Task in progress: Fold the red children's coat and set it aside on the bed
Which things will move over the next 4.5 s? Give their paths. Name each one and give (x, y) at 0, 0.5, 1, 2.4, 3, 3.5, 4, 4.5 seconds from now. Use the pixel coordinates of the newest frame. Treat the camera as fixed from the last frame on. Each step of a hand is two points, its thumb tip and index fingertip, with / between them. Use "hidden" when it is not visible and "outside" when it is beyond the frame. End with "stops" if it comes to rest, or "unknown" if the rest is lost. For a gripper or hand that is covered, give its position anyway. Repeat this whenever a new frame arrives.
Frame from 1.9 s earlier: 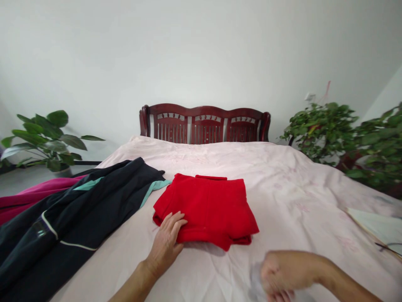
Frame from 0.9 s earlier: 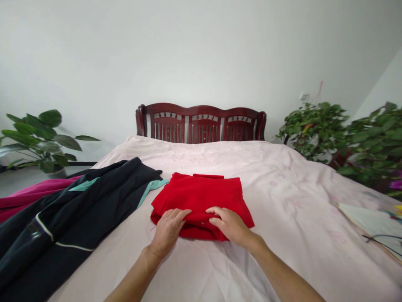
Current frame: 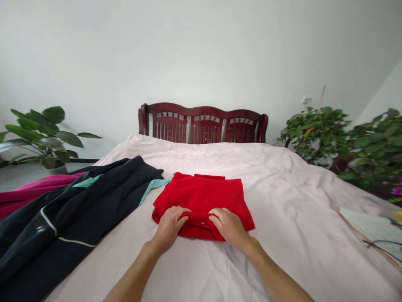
red children's coat: (203, 205) (204, 204) (204, 206) (208, 202) (216, 199) (283, 166) (285, 192) (285, 192)
left hand: (189, 213)/(191, 211) (187, 221)/(194, 214) (186, 232)/(194, 221) (174, 213)/(169, 212) (178, 217)/(171, 209) (181, 219)/(175, 212) (180, 221)/(176, 215) (183, 224)/(183, 219)
right hand: (209, 214)/(209, 216) (211, 232)/(204, 215) (218, 256)/(210, 252) (219, 207)/(219, 201) (236, 193)/(237, 189) (297, 168)/(298, 162) (298, 197)/(300, 193) (312, 203)/(320, 197)

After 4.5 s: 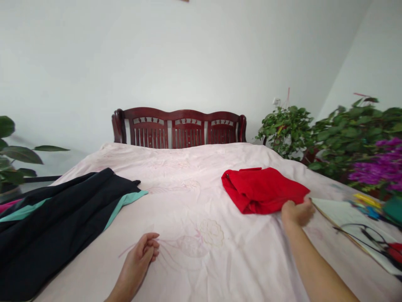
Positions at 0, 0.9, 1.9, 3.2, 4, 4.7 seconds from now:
dark navy jacket with teal trim: (57, 223) (57, 223) (57, 223) (57, 223) (57, 223) (55, 255)
left hand: (157, 245)/(158, 237) (162, 256)/(169, 243) (116, 269)/(121, 247) (111, 266)/(114, 247) (31, 260)/(25, 240) (97, 248)/(111, 226)
right hand: (288, 198)/(294, 191) (217, 225)/(213, 214) (236, 237)/(238, 224) (271, 230)/(269, 227) (255, 231)/(253, 227) (253, 232)/(250, 232)

